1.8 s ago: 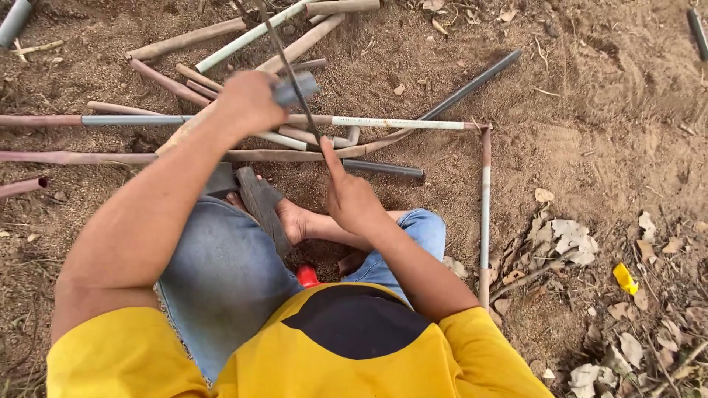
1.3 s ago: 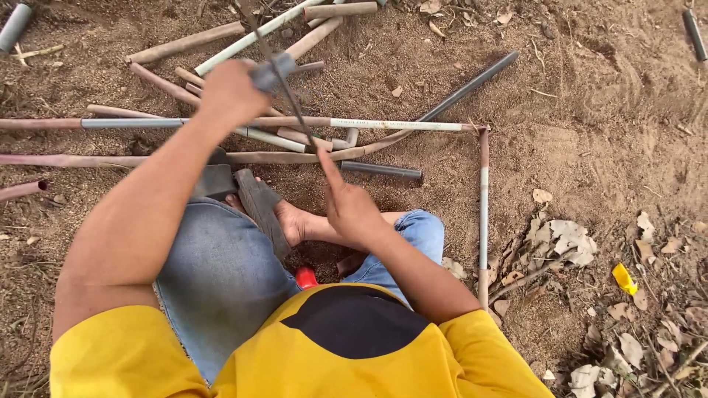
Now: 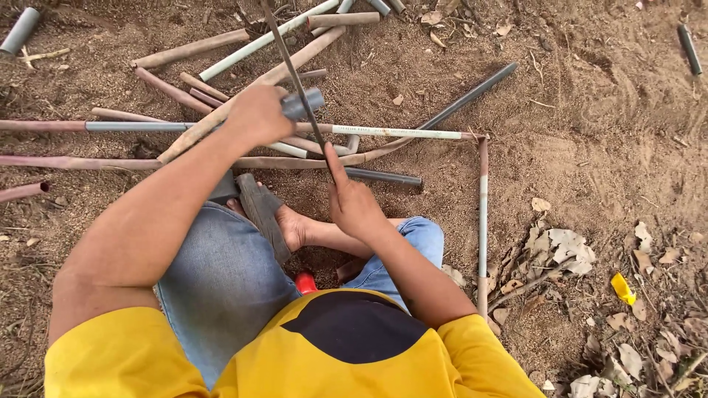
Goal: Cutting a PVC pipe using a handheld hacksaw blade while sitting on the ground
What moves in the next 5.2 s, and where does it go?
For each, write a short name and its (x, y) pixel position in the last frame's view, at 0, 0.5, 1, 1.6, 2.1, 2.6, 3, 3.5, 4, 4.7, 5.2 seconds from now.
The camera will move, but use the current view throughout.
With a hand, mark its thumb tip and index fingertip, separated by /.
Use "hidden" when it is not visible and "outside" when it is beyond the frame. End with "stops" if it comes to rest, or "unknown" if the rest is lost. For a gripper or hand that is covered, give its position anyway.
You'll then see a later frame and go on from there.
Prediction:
short grey PVC pipe: (298, 105) (278, 87) (275, 92) (273, 94) (297, 111) (276, 94) (296, 112) (284, 106) (294, 108) (297, 120) (299, 116)
hacksaw blade: (295, 80) (288, 91) (287, 100) (281, 97) (302, 101) (295, 111) (301, 104) (296, 120) (302, 115) (302, 116) (304, 110)
left hand: (283, 125)/(283, 109) (277, 118)/(268, 104) (269, 125)/(264, 116) (269, 120)/(259, 110) (287, 136)/(286, 120) (270, 119)/(276, 95) (295, 134)/(287, 114) (273, 130)/(272, 114) (286, 126)/(284, 108) (285, 136)/(286, 115) (288, 133)/(288, 109)
right hand: (332, 190)/(327, 144) (330, 200)/(325, 156) (328, 207)/(328, 164) (328, 210)/(325, 166) (327, 200)/(337, 157) (336, 205)/(320, 197) (337, 192)/(320, 186) (328, 219)/(313, 211) (331, 209)/(319, 200) (330, 203)/(319, 195) (331, 198)/(319, 190)

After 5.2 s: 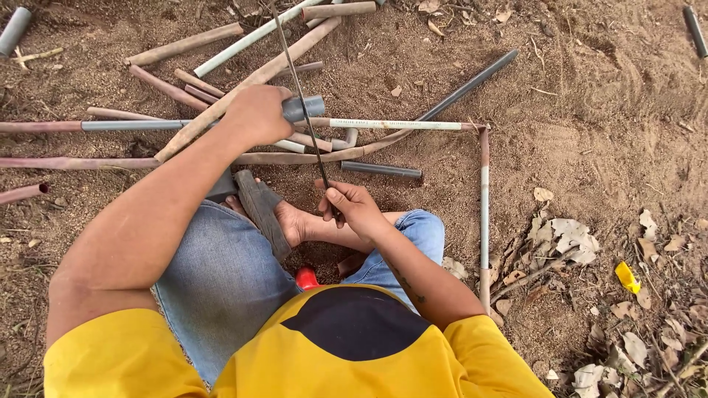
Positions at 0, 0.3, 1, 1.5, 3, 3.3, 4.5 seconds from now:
short grey PVC pipe: (298, 108) (276, 86) (286, 97) (274, 86) (272, 83) (272, 77) (309, 113)
hacksaw blade: (302, 102) (294, 113) (299, 111) (293, 118) (291, 116) (291, 107) (309, 93)
left hand: (286, 127)/(287, 102) (273, 112)/(267, 93) (281, 120)/(278, 102) (271, 110)/(261, 98) (268, 110)/(266, 96) (274, 107)/(266, 88) (294, 128)/(295, 108)
right hand: (331, 192)/(319, 183) (330, 205)/(318, 197) (331, 197)/(318, 189) (330, 211)/(317, 203) (333, 204)/(317, 198) (336, 193)/(320, 187) (342, 178)/(325, 169)

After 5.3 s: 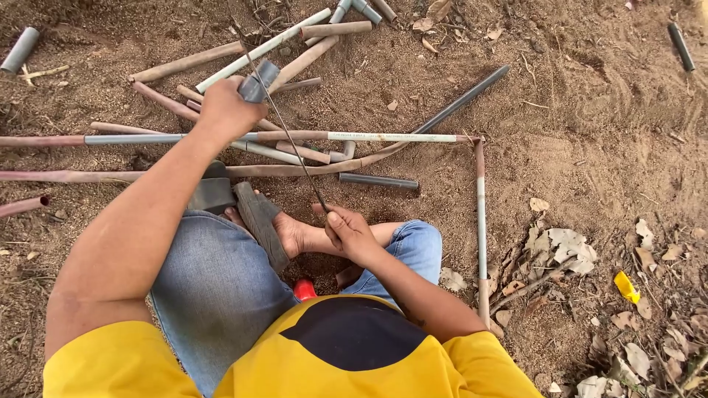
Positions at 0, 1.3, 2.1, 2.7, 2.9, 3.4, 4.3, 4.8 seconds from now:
short grey PVC pipe: (256, 85) (272, 108) (286, 120) (276, 100) (309, 133) (304, 125) (298, 127) (289, 114)
hacksaw blade: (281, 124) (290, 137) (299, 133) (295, 126) (309, 112) (308, 117) (306, 126) (300, 124)
left hand: (262, 118)/(259, 106) (272, 134)/(264, 116) (282, 141)/(277, 122) (281, 127)/(271, 110) (297, 151)/(297, 128) (295, 144)/(290, 125) (291, 147)/(289, 126) (283, 140)/(282, 116)
right hand: (333, 214)/(316, 208) (331, 214)/(315, 212) (333, 205)/(318, 227) (338, 211)/(321, 205) (343, 195)/(323, 191) (341, 195)/(321, 195) (338, 200)/(319, 198) (337, 202)/(319, 201)

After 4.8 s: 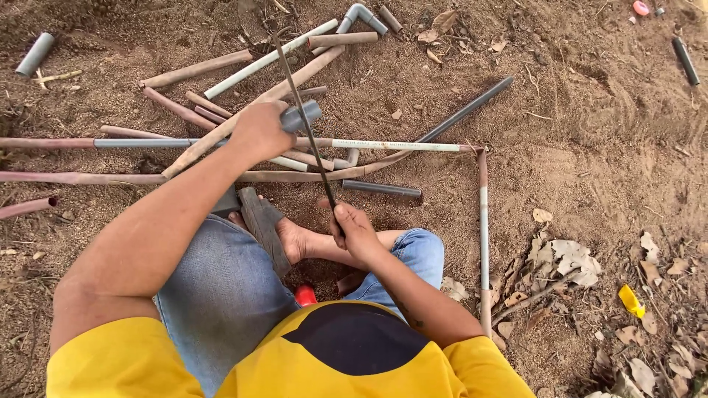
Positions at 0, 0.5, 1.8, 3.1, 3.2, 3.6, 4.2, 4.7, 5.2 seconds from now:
short grey PVC pipe: (297, 117) (296, 123) (313, 141) (310, 136) (308, 131) (312, 144) (303, 127) (303, 132) (309, 145)
left hand: (290, 142)/(289, 119) (292, 142)/(286, 122) (298, 157)/(303, 136) (304, 154)/(303, 135) (303, 151)/(300, 131) (303, 161)/(302, 143) (299, 148)/(295, 128) (297, 152)/(295, 131) (298, 160)/(299, 141)
right hand: (341, 205)/(324, 203) (341, 205)/(323, 206) (344, 202)/(326, 204) (346, 199)/(327, 201) (343, 202)/(326, 205) (336, 209)/(322, 210) (334, 220)/(317, 230) (338, 212)/(320, 226) (339, 208)/(320, 224)

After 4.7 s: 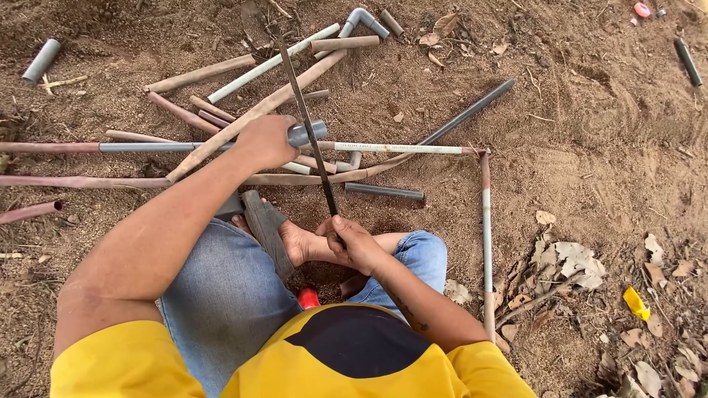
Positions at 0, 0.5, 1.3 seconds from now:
short grey PVC pipe: (302, 134) (308, 147) (291, 115)
left hand: (296, 154)/(294, 133) (298, 162)/(298, 143) (289, 141)/(285, 122)

